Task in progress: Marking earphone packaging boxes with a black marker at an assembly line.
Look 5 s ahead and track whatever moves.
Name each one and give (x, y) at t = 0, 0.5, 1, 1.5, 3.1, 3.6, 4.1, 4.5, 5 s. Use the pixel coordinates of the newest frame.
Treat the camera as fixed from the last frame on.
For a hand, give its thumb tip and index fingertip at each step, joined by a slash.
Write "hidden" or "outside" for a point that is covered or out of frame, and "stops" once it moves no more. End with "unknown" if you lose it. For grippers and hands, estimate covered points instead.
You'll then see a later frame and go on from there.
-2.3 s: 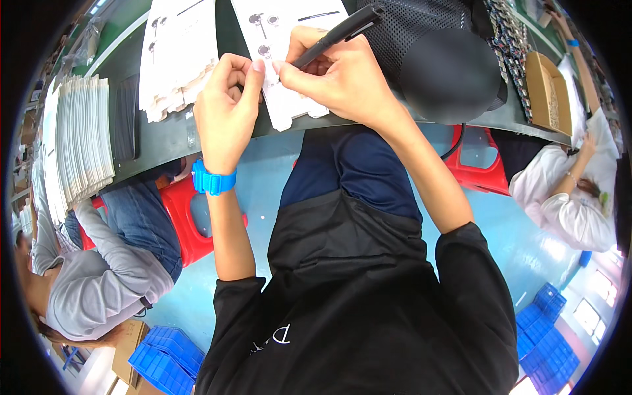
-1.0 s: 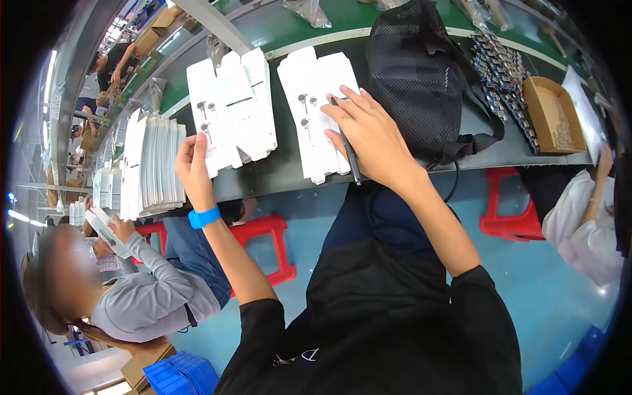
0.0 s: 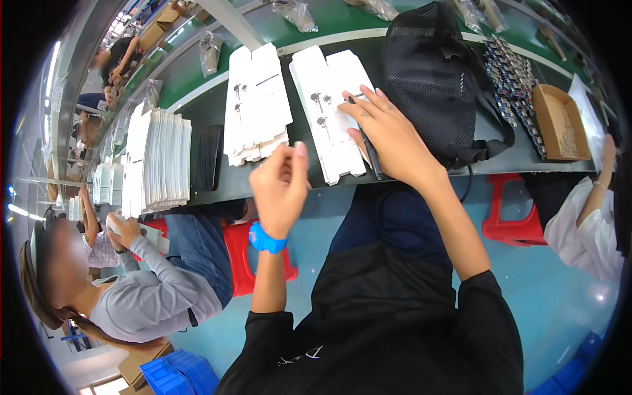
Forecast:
black marker: (366, 141) (369, 147) (368, 111) (375, 119) (373, 122) (375, 122) (392, 114) (437, 176) (372, 164)
flat white earphone box: (333, 111) (333, 111) (333, 111) (333, 111) (333, 111) (333, 111) (334, 113) (340, 115) (239, 107)
left hand: (293, 145)/(293, 159) (316, 135)/(311, 149) stops
right hand: (351, 128)/(343, 106) (353, 135)/(346, 108) (327, 132)/(322, 127) (335, 143)/(346, 144) (333, 145)/(346, 148) (336, 144)/(348, 146) (343, 112)/(339, 111) (406, 137)/(396, 128) (360, 150)/(355, 129)

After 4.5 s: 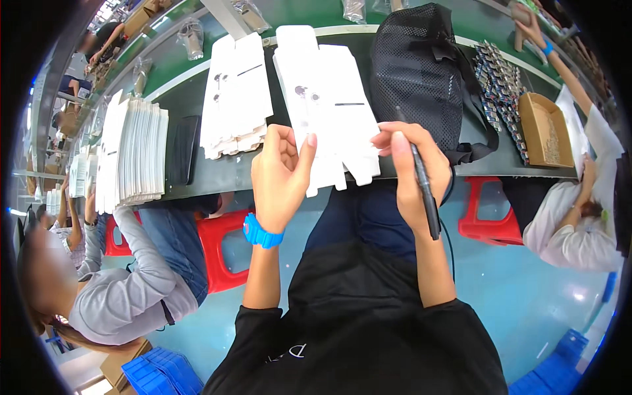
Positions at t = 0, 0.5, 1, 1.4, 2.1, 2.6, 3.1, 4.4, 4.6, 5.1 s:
black marker: (421, 178) (353, 162) (355, 164) (352, 160) (344, 160) (346, 157) (352, 157) (368, 162) (367, 156) (357, 109)
flat white earphone box: (326, 111) (220, 97) (239, 87) (239, 94) (236, 94) (234, 98) (237, 90) (224, 111) stops
left hand: (311, 138)/(294, 148) (194, 118)/(196, 126) (226, 84)/(204, 75) (266, 68)/(224, 39) (254, 68)/(222, 40) (260, 61)/(227, 45) (264, 59)/(231, 46) (273, 150)/(275, 153) (298, 156)/(299, 164) (311, 157)/(307, 163)
right hand: (392, 136)/(382, 127) (342, 147)/(338, 126) (342, 145)/(337, 127) (339, 143)/(336, 127) (335, 143)/(332, 128) (335, 142)/(332, 125) (340, 142)/(338, 127) (352, 146)/(345, 130) (345, 138)/(335, 117) (316, 129)/(323, 125)

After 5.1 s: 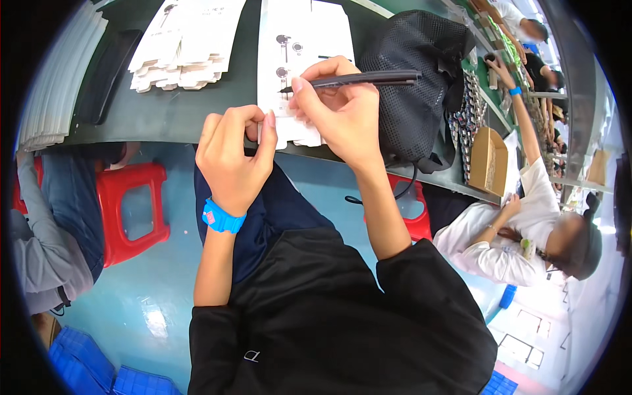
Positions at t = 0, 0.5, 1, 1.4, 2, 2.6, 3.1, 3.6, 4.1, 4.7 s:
black marker: (351, 80) (359, 105) (357, 106) (359, 102) (420, 147) (341, 137) (341, 119) (331, 118) (353, 125) (337, 101)
flat white earphone box: (305, 59) (305, 59) (305, 59) (305, 59) (306, 62) (188, 10) (204, 4) (199, 11) stops
left hand: (267, 115)/(263, 121) (268, 117)/(264, 121) (267, 118)/(263, 122) (267, 115)/(263, 118) (278, 123)/(262, 102) (133, 94)/(118, 76) (169, 45)/(156, 32) (200, 110)/(196, 110) (266, 131)/(253, 124) (266, 133)/(254, 123)
right hand: (293, 84)/(300, 82) (300, 97)/(314, 109) (296, 99)/(312, 110) (298, 95)/(313, 107) (377, 104)/(364, 94) (321, 114)/(332, 86) (329, 99)/(321, 73) (320, 95)/(319, 66) (323, 85)/(316, 62) (283, 104)/(292, 106)

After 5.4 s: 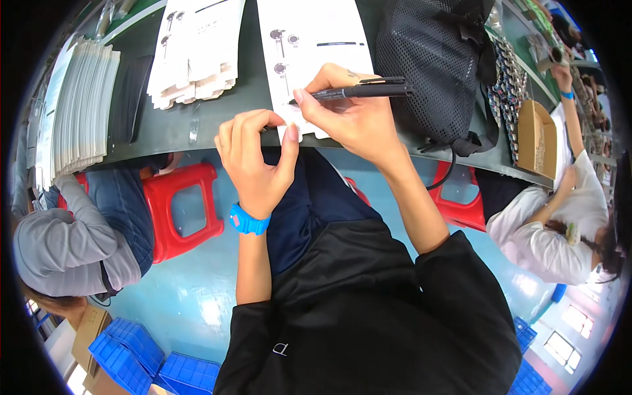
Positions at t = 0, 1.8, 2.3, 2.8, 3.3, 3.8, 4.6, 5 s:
black marker: (353, 92) (386, 89) (363, 94) (337, 87) (335, 84) (340, 87) (385, 93) (371, 86)
flat white earphone box: (312, 53) (310, 52) (197, 18) (202, 18) (203, 26) (197, 30) stops
left hand: (293, 127)/(278, 121) (297, 104)/(267, 79) (187, 96)/(174, 91) (172, 47)/(149, 45) outside (264, 82)/(256, 89) (277, 85)/(266, 97) (280, 86)/(269, 98)
right hand: (298, 99)/(309, 100) (332, 67)/(338, 63) (347, 65)/(354, 42) (326, 66)/(327, 49) (323, 64)/(327, 49) (329, 65)/(332, 48) (325, 73)/(314, 59) (309, 94)/(319, 95)

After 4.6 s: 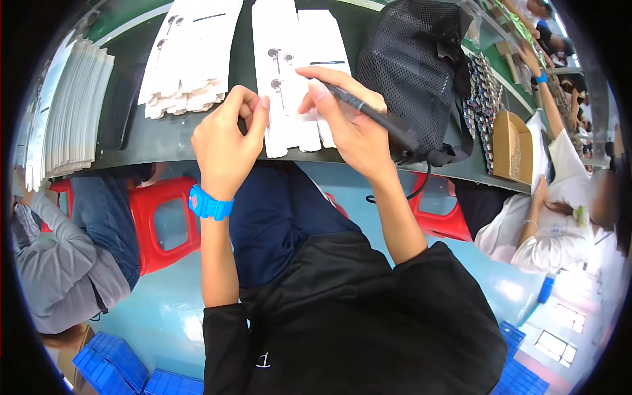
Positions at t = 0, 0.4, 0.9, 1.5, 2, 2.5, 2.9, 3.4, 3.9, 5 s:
black marker: (365, 110) (352, 103) (351, 112) (350, 112) (349, 109) (349, 107) (376, 107) (376, 115) (365, 118) (344, 113)
flat white earphone box: (300, 73) (300, 73) (300, 73) (300, 73) (300, 73) (300, 73) (300, 73) (300, 65) (295, 63) (161, 32)
left hand: (264, 100)/(253, 112) (267, 101)/(255, 113) (266, 101)/(254, 113) (265, 101)/(254, 113) (265, 100)/(254, 112) (266, 100)/(255, 112) (284, 100)/(256, 111) (282, 86)/(255, 96) (282, 75)/(252, 84) (141, 41)/(144, 52)
right hand: (310, 90)/(300, 77) (294, 110)/(303, 111) (295, 113)/(306, 116) (293, 112)/(308, 119) (293, 110)/(307, 118) (294, 109)/(309, 118) (329, 86)/(335, 84) (341, 74)/(330, 70) (337, 76)/(332, 68) (334, 82)/(335, 67)

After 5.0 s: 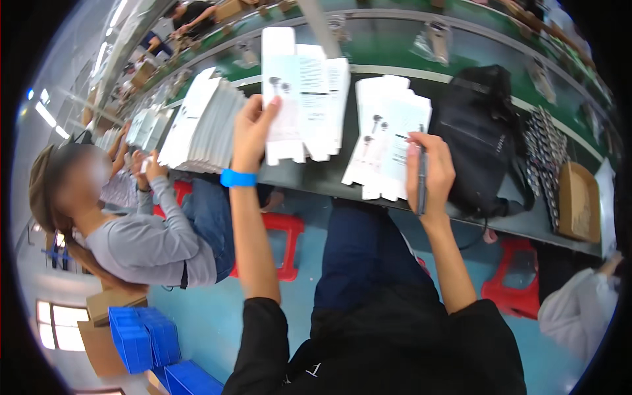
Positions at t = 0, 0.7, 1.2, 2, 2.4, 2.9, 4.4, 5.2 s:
black marker: (422, 173) (398, 167) (409, 165) (429, 168) (425, 171) (425, 171) (439, 180) (436, 179)
flat white earphone box: (296, 97) (321, 98) (321, 104) stops
left hand: (281, 99)/(283, 107) (297, 94)/(287, 83) (367, 167)/(359, 173) (374, 167)/(365, 168) (374, 168)/(365, 168) (373, 167)/(365, 168) (379, 167)/(358, 147) (390, 158)/(362, 141)
right hand: (415, 148)/(414, 137) (396, 161)/(393, 134) (406, 165)/(398, 134) (390, 168)/(398, 176) (388, 171)/(397, 178) (388, 170)/(397, 179) (409, 155)/(413, 153) (417, 151)/(413, 147)

